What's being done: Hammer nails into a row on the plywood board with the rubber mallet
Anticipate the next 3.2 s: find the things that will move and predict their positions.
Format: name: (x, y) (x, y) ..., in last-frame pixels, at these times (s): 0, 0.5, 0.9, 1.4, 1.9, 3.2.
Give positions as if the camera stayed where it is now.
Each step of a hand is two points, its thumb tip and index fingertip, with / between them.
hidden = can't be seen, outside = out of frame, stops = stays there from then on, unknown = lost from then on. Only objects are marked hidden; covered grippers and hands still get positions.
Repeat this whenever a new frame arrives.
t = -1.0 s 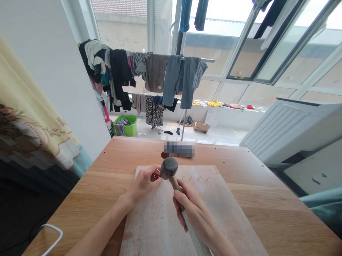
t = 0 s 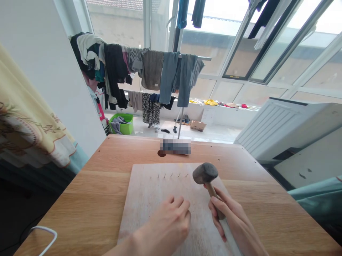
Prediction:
rubber mallet: (212, 192) (207, 191) (178, 176) (174, 183) (167, 184) (163, 188)
steel nail: (186, 220) (163, 177) (155, 171) (152, 175) stops
left hand: (188, 224)/(184, 222) (158, 184)/(165, 179) (155, 170)/(157, 169) (150, 176)/(152, 176) (151, 176)/(154, 170) (149, 178)/(152, 174)
right hand: (210, 193)/(203, 190) (206, 196)/(200, 197) (175, 178)/(172, 179) (171, 184)/(166, 182) (164, 186)/(158, 184) (160, 190)/(154, 187)

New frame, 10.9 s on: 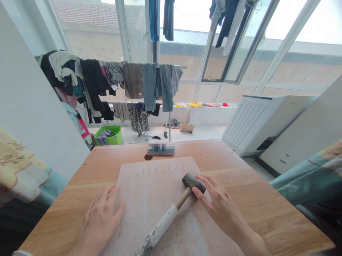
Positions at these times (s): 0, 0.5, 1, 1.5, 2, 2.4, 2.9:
steel nail: (143, 171) (143, 171) (141, 171) (134, 174) hidden hidden hidden
steel nail: (162, 169) (162, 169) (162, 169) (162, 169) (159, 168) (157, 167) (156, 183)
steel nail: (176, 168) (176, 168) (168, 166) hidden hidden hidden hidden
left hand: (121, 198)/(120, 189) (139, 171)/(141, 172) (145, 171)/(147, 172) (140, 164)/(138, 169) (152, 170)/(152, 172) (154, 169)/(156, 171) (158, 165)/(157, 171)
right hand: (195, 187)/(193, 178) (177, 166)/(177, 161) (170, 167)/(170, 162) (166, 170)/(167, 165) unknown

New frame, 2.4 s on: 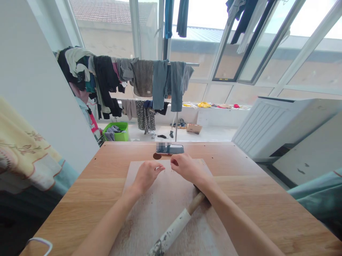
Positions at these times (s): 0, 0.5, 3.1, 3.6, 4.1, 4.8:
rubber mallet: (194, 203) (194, 203) (194, 203) (209, 220) (241, 215) (231, 203)
steel nail: (172, 168) (172, 186) hidden hidden hidden hidden
steel nail: hidden hidden hidden hidden (198, 186) (204, 175)
right hand: (169, 168)/(169, 163) (169, 183)/(171, 182) unknown

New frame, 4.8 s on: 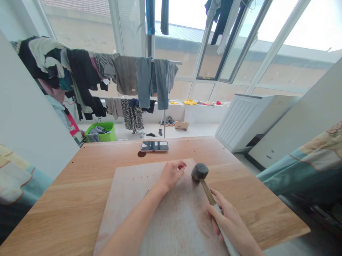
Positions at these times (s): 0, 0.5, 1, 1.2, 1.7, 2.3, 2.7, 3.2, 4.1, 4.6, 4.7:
rubber mallet: (207, 190) (207, 189) (202, 179) (201, 178) (199, 180) (204, 185) stops
steel nail: hidden hidden hidden hidden hidden hidden hidden (181, 198) (176, 169) stops
left hand: (183, 170)/(187, 169) (184, 171)/(189, 166) (185, 172)/(187, 167) (185, 172)/(186, 167) (185, 172)/(188, 165) (179, 172)/(179, 169) (163, 196)/(166, 195) (171, 205)/(176, 210) (176, 169)/(177, 170) (177, 172)/(178, 172) (176, 172)/(178, 173)
right hand: (206, 203)/(204, 191) (205, 200)/(202, 195) (199, 189)/(197, 185) (198, 188)/(196, 188) (197, 191)/(194, 188) (201, 194)/(199, 188) (199, 196)/(196, 191) (199, 196)/(196, 189) (199, 195)/(197, 189) (198, 195)/(197, 191) (199, 196)/(198, 188)

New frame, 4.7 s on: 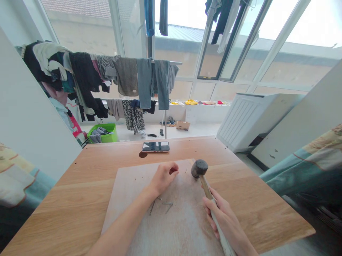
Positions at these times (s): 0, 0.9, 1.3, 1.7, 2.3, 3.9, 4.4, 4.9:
rubber mallet: (206, 187) (197, 181) (194, 181) (202, 177) (192, 181) (203, 194) (201, 193) (199, 192)
steel nail: hidden hidden hidden hidden hidden (178, 200) (171, 169) (170, 171)
left hand: (177, 172)/(179, 173) (178, 173)/(180, 172) (178, 172)/(179, 170) (177, 172)/(179, 169) (177, 172)/(180, 170) (171, 202)/(175, 205) (170, 170)/(172, 169) (169, 172)/(171, 170)
right hand: (201, 196)/(199, 188) (194, 193)/(190, 181) (192, 194)/(188, 181) (197, 188)/(193, 178) (190, 194)/(187, 182) (200, 206)/(197, 194) unknown

